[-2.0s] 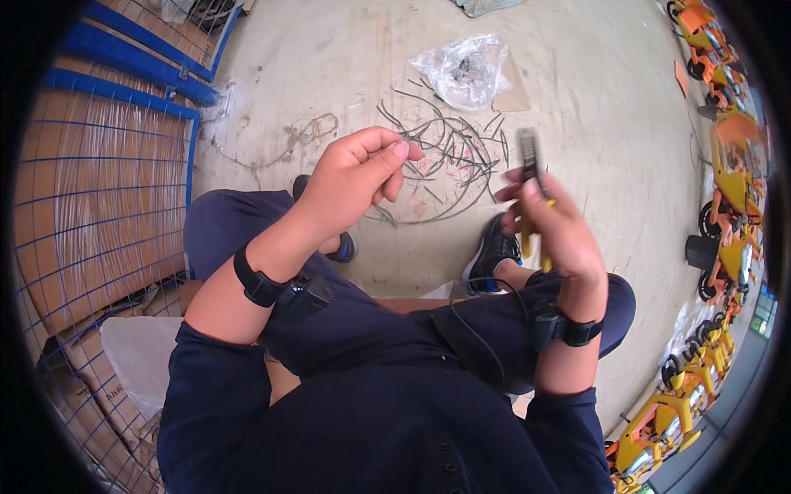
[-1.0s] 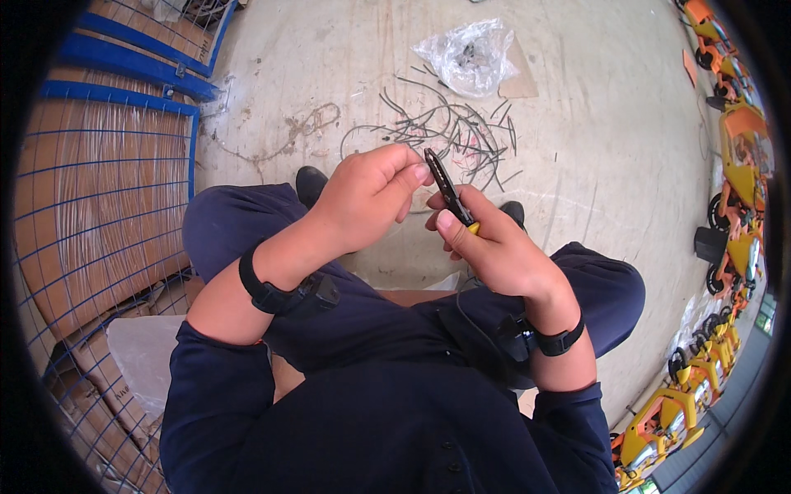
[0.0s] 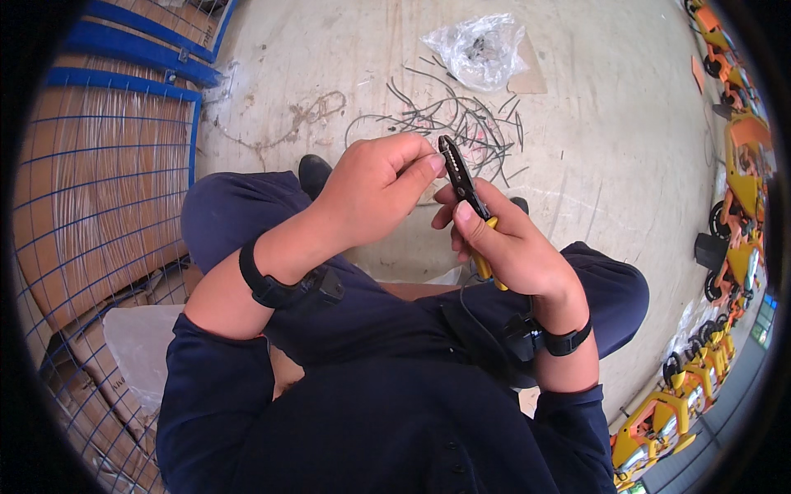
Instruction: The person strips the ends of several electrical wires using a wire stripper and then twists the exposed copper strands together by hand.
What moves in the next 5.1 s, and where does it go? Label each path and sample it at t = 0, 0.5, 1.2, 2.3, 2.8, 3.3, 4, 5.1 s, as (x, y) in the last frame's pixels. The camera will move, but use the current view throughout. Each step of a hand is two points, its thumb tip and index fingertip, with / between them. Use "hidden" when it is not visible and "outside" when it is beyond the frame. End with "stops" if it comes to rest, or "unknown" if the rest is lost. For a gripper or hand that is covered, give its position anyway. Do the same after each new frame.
yellow-handled wire stripper: (470, 201) (476, 191) (572, 146) (526, 158) (632, 165) (543, 165) (488, 144) (481, 77)
thin bare wire strands: (442, 158) (441, 161) (395, 190) (453, 159) (360, 131) (398, 92) (335, 87) (430, 113)
left hand: (435, 162)/(432, 174) (434, 159)/(434, 168) (385, 178)/(384, 191) (430, 145)/(438, 166) (335, 114)/(348, 131) (375, 91)/(393, 109) (216, 0)/outside (444, 123)/(449, 118)
right hand: (455, 207)/(437, 200) (457, 193)/(459, 189) (558, 140)/(557, 144) (506, 156)/(519, 155) (625, 143)/(610, 149) (551, 146)/(514, 145) (457, 155)/(453, 139) (448, 64)/(446, 60)

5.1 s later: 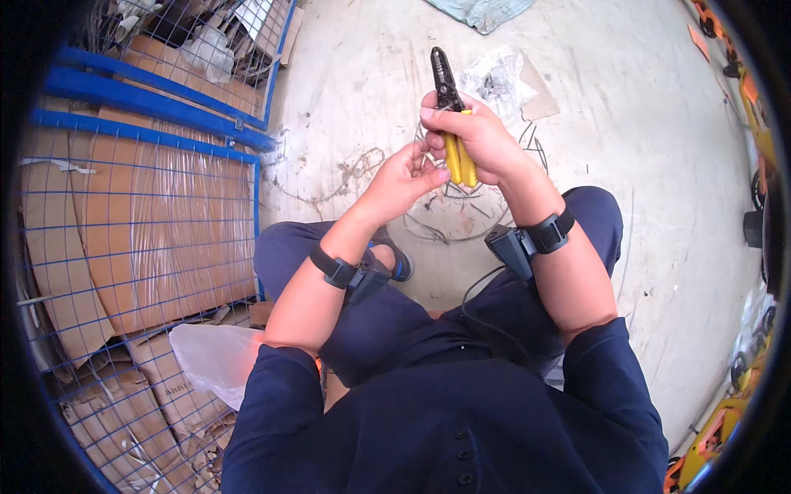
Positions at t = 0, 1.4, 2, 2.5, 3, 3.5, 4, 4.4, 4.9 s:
yellow-handled wire stripper: (454, 114) (458, 114) (445, 129) (449, 126) (480, 203) (476, 226) stops
thin bare wire strands: (426, 151) (427, 120) (430, 107) (403, 124) (378, 120) (338, 165) (396, 135) (436, 144) (450, 127)
left hand: (441, 156)/(449, 153) (408, 116)/(417, 126) (419, 103)/(446, 98) (375, 100)/(391, 99) (378, 106)/(383, 90) (323, 134)/(356, 126) (388, 115)/(406, 105) (428, 120)/(450, 118) (441, 124)/(439, 107)
right hand: (425, 110)/(426, 108) (442, 129)/(441, 122) (432, 130)/(435, 118) (433, 123)/(441, 108) (460, 190)/(474, 196) (460, 221)/(470, 215) (399, 132)/(375, 155) (434, 177)/(437, 192) (456, 126)/(465, 153)

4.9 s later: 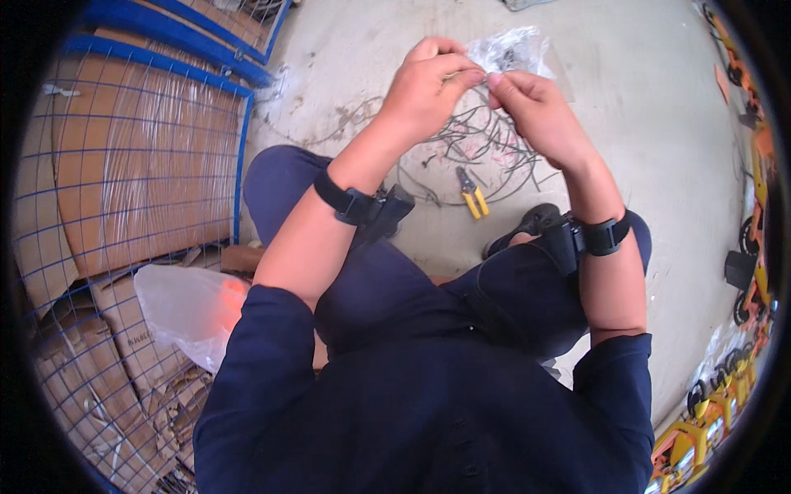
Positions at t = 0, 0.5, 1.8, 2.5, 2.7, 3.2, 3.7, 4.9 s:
thin bare wire strands: (484, 79) (458, 66) (477, 78) (476, 76) (471, 69) (469, 75) (469, 90) (448, 83)
left hand: (476, 74)/(475, 57) (443, 52)/(450, 55) (461, 86)/(483, 62) (461, 79)/(472, 65) (459, 65)/(471, 62) (452, 63)/(459, 62) (456, 81)/(464, 82) (448, 81)/(461, 86)
right hand: (492, 79)/(494, 109) (472, 57)/(467, 71) (485, 69)/(471, 87) (490, 70)/(479, 82) (490, 66)/(476, 77) (504, 57)/(476, 75) (475, 102)/(479, 97) (460, 106)/(457, 88)

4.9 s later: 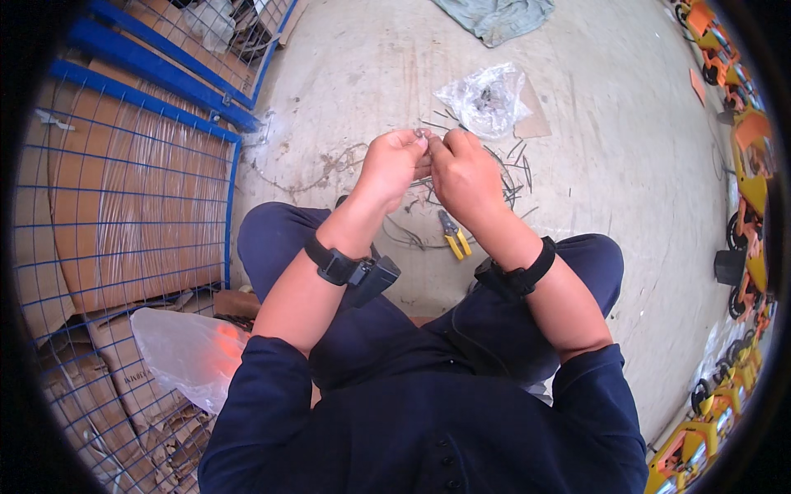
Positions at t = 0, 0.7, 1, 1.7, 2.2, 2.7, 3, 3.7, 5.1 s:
thin bare wire strands: (425, 137) (437, 127) (438, 141) (429, 152) (433, 145) (438, 149) (429, 158) hidden hidden
left hand: (426, 135)/(438, 138) (429, 116)/(446, 125) (430, 131)/(436, 148) (417, 137)/(422, 154) (429, 134)/(440, 141) (426, 140)/(435, 152) (423, 146)/(422, 158) (420, 194)/(410, 172) (393, 231)/(391, 208)
right hand: (437, 160)/(434, 142) (451, 130)/(433, 151) (441, 161)/(444, 156) (439, 144)/(438, 152) (438, 154)/(430, 167) (446, 153)/(452, 161) (429, 168)/(442, 180) (485, 121)/(477, 138) (430, 262)/(430, 259)

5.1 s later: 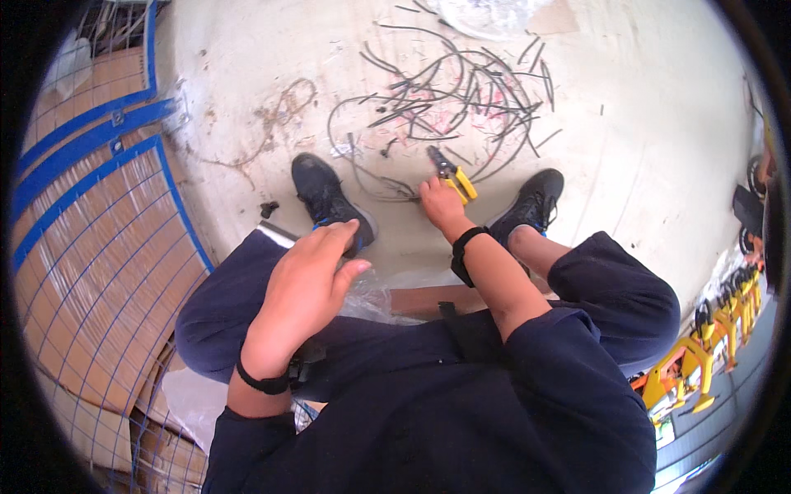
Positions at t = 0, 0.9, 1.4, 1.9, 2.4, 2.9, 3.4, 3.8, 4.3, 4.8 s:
yellow-handled wire stripper: (451, 174) (454, 172) (631, 193) (691, 345) (707, 344) (687, 309) (663, 252) (674, 414) (641, 467) (680, 428)
long grey cable: (334, 146) (334, 146) (334, 146) (334, 146) (335, 140) (355, 163) (470, 371) (595, 305) (672, 74) (637, 206)
left hand: (363, 266)/(353, 225) (376, 279)/(372, 239) (438, 234)/(431, 205) (429, 184)/(421, 175) (397, 190)/(395, 180) (440, 190)/(433, 188) (424, 360)/(426, 348) (490, 282)/(498, 210) (758, 277)/(740, 207) (615, 270)/(609, 248)
right hand: (428, 198)/(428, 193) (452, 189)/(467, 176) (608, 174)/(596, 173) (683, 294)/(661, 267) (679, 328)/(653, 280) (652, 273)/(633, 249) (636, 199)/(603, 171) (653, 352)/(643, 296) (601, 400)/(613, 347) (630, 361)/(657, 285)

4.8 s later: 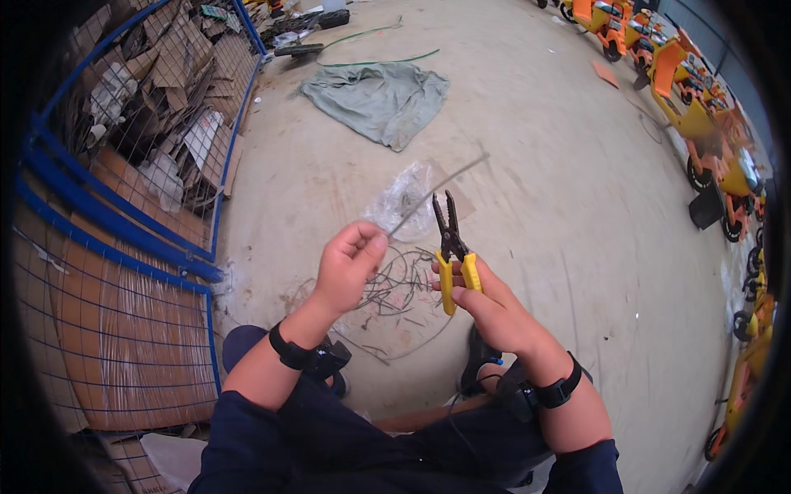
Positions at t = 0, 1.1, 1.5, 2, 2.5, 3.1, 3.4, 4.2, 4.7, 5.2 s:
yellow-handled wire stripper: (455, 253) (391, 235) (392, 241) (394, 241) (397, 240) (384, 232) (384, 240) (386, 242) (389, 242) (384, 237)
long grey cable: (395, 230) (350, 216) (349, 214) (356, 212) (360, 213) (358, 205) (360, 210) stops
left hand: (378, 237)/(383, 239) (345, 231)/(348, 229) (343, 223)/(344, 224) (350, 222)/(350, 218) (355, 220)/(355, 218) (352, 210)/(350, 209) (355, 214)/(352, 215) (358, 216)/(356, 226) (360, 217)/(357, 226) (355, 213)/(356, 225)
right hand: (456, 290)/(442, 254) (403, 275)/(383, 240) (403, 274)/(387, 241) (395, 265)/(389, 236) (386, 256)/(393, 266) (371, 242)/(381, 252) (374, 252)/(384, 260) (377, 256)/(379, 265) (381, 254)/(391, 263) (375, 244)/(383, 260)

